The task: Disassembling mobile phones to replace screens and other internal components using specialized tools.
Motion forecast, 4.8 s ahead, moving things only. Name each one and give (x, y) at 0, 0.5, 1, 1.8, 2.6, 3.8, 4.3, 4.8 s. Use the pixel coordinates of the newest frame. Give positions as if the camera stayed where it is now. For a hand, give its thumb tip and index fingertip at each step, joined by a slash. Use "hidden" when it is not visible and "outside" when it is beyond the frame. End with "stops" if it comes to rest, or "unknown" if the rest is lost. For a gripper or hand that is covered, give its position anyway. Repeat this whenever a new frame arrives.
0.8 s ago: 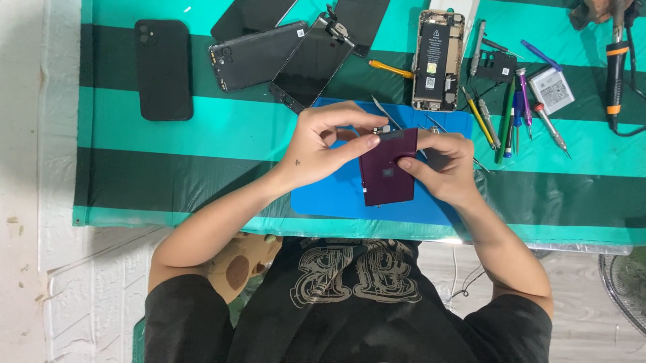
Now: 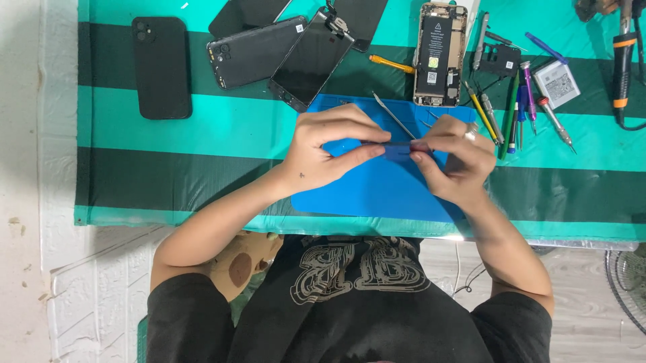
purple phone screen with metal backing: (399, 151) (438, 136) (437, 139) (424, 149) (394, 167) stops
left hand: (384, 147)/(392, 136) (380, 155)/(388, 166) (372, 159)/(385, 175) (381, 160)/(388, 169) (379, 154)/(379, 132) (379, 156)/(378, 127) (380, 159)/(379, 128) (380, 161)/(379, 129)
right hand: (407, 149)/(411, 147) (429, 157)/(420, 166) (425, 163)/(417, 171) (420, 165)/(414, 172) (401, 159)/(405, 147) stops

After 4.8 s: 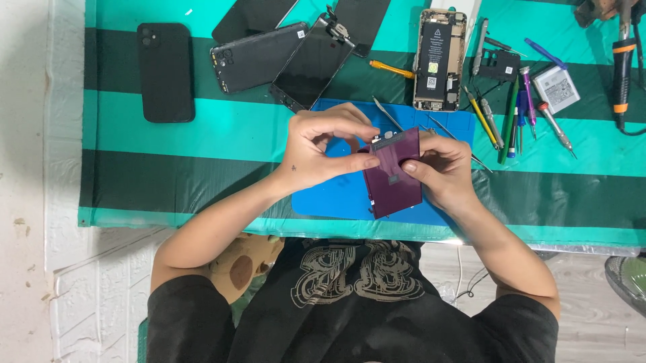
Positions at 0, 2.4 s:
purple phone screen with metal backing: (393, 172) (298, 67)
left hand: (380, 164)/(379, 131) (275, 49)/(282, 50)
right hand: (401, 164)/(405, 155) (532, 149)/(606, 148)

